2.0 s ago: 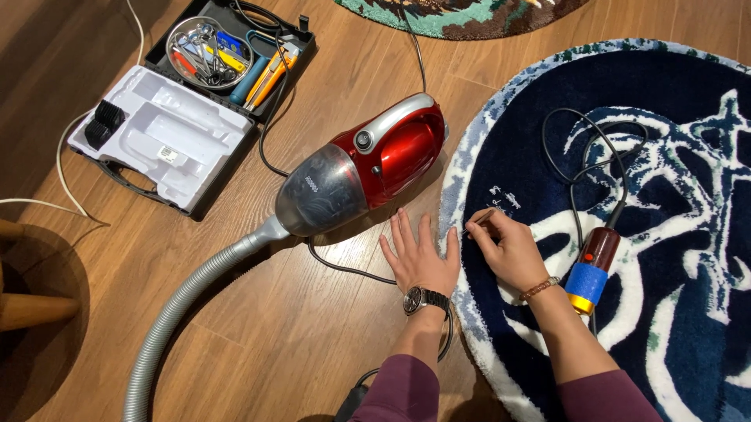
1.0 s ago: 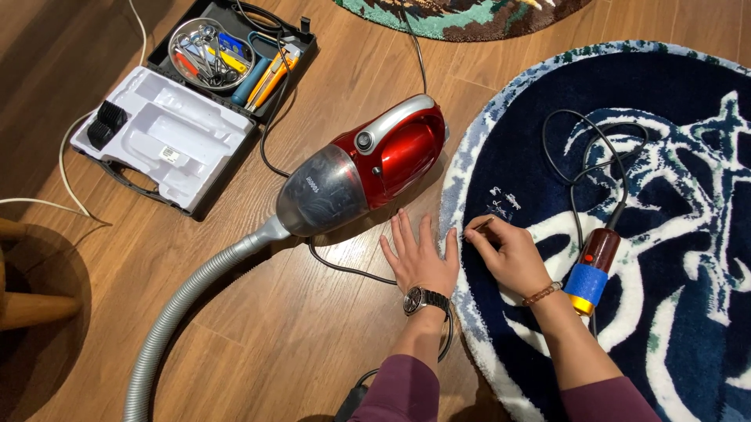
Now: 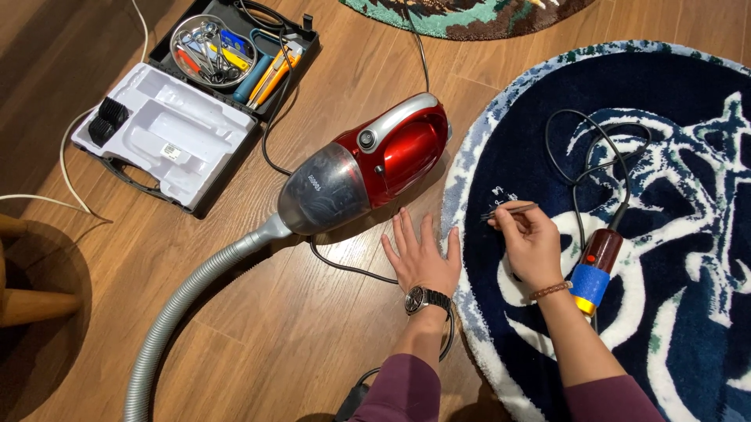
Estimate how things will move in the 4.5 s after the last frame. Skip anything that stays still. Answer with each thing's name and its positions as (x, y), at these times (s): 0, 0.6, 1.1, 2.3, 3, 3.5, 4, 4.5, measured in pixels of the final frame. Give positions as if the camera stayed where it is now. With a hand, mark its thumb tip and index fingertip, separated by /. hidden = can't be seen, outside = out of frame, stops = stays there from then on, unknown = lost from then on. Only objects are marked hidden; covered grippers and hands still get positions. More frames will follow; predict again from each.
metal tweezers: (509, 211) (479, 227) (495, 218) (506, 222) (479, 230) (506, 217) (481, 230) (481, 229)
right hand: (501, 210)/(499, 206) (468, 232)/(468, 230) (486, 216)/(484, 214) (494, 228)/(490, 218) (470, 234)/(467, 231) (497, 217)/(496, 213) (472, 234)/(469, 230) (475, 231)/(470, 230)

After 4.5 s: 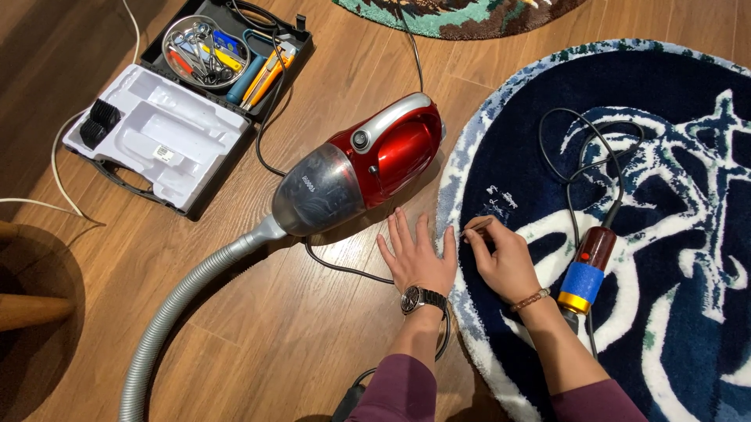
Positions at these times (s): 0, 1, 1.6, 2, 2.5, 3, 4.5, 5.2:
metal tweezers: (476, 227) (492, 220) (516, 210) (495, 222) (499, 230) (492, 248) (473, 262) (504, 244)
left hand: (452, 229)/(425, 217) (430, 227)/(422, 216) (431, 230)/(432, 234) (431, 232)/(437, 240) (429, 232)/(437, 243) (438, 240)/(434, 257) (449, 263)/(423, 243) (449, 262)/(423, 243)
right hand: (470, 230)/(466, 229) (483, 221)/(481, 213) (510, 210)/(508, 204) (489, 222)/(486, 216) (492, 229)/(491, 224) (484, 246)/(483, 240) (471, 263)/(466, 260) (493, 244)/(490, 240)

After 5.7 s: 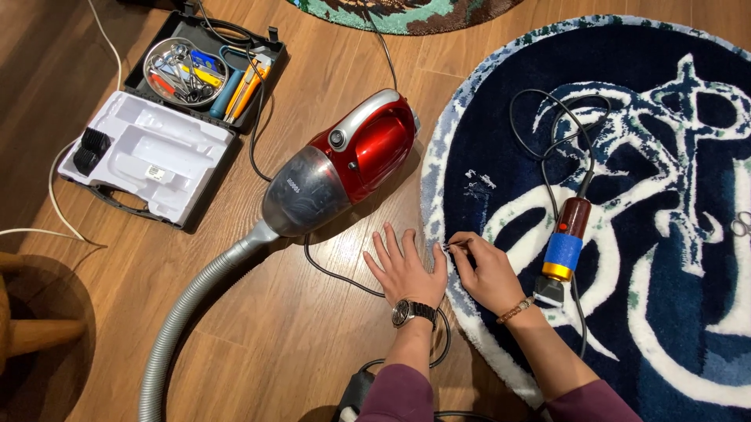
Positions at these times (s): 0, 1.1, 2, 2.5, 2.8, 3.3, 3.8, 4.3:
metal tweezers: (459, 243) (460, 244) (454, 242) (468, 227) (468, 226) (470, 227) (459, 242) (457, 241)
left hand: (436, 249)/(412, 233) (436, 248)/(412, 232) (437, 247)/(413, 233) (449, 225)/(450, 224) (443, 244)/(445, 247) (445, 228)/(445, 243) (434, 237)/(438, 236) (435, 236)/(438, 236)
right hand: (453, 247)/(448, 241) (455, 247)/(450, 240) (451, 243)/(448, 240) (463, 233)/(460, 228) (461, 233)/(459, 228) (468, 228)/(469, 222) (455, 246)/(451, 238) (452, 244)/(450, 240)

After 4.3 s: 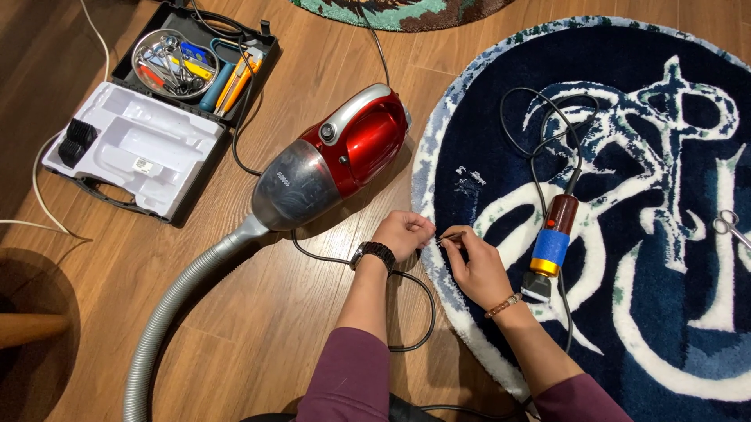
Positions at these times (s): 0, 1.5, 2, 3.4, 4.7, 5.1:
metal tweezers: (451, 237) (475, 216) (454, 235) (468, 219) (459, 228) (462, 225)
left hand: (428, 232)/(432, 232) (435, 217)/(438, 221) (430, 233)/(434, 231) (442, 228)/(440, 239) (435, 235)/(439, 236) (441, 236)/(440, 243)
right hand: (445, 239)/(443, 235) (467, 219)/(467, 213) (448, 239)/(444, 232) (459, 222)/(459, 218) (454, 232)/(452, 228) (452, 230)/(452, 226)

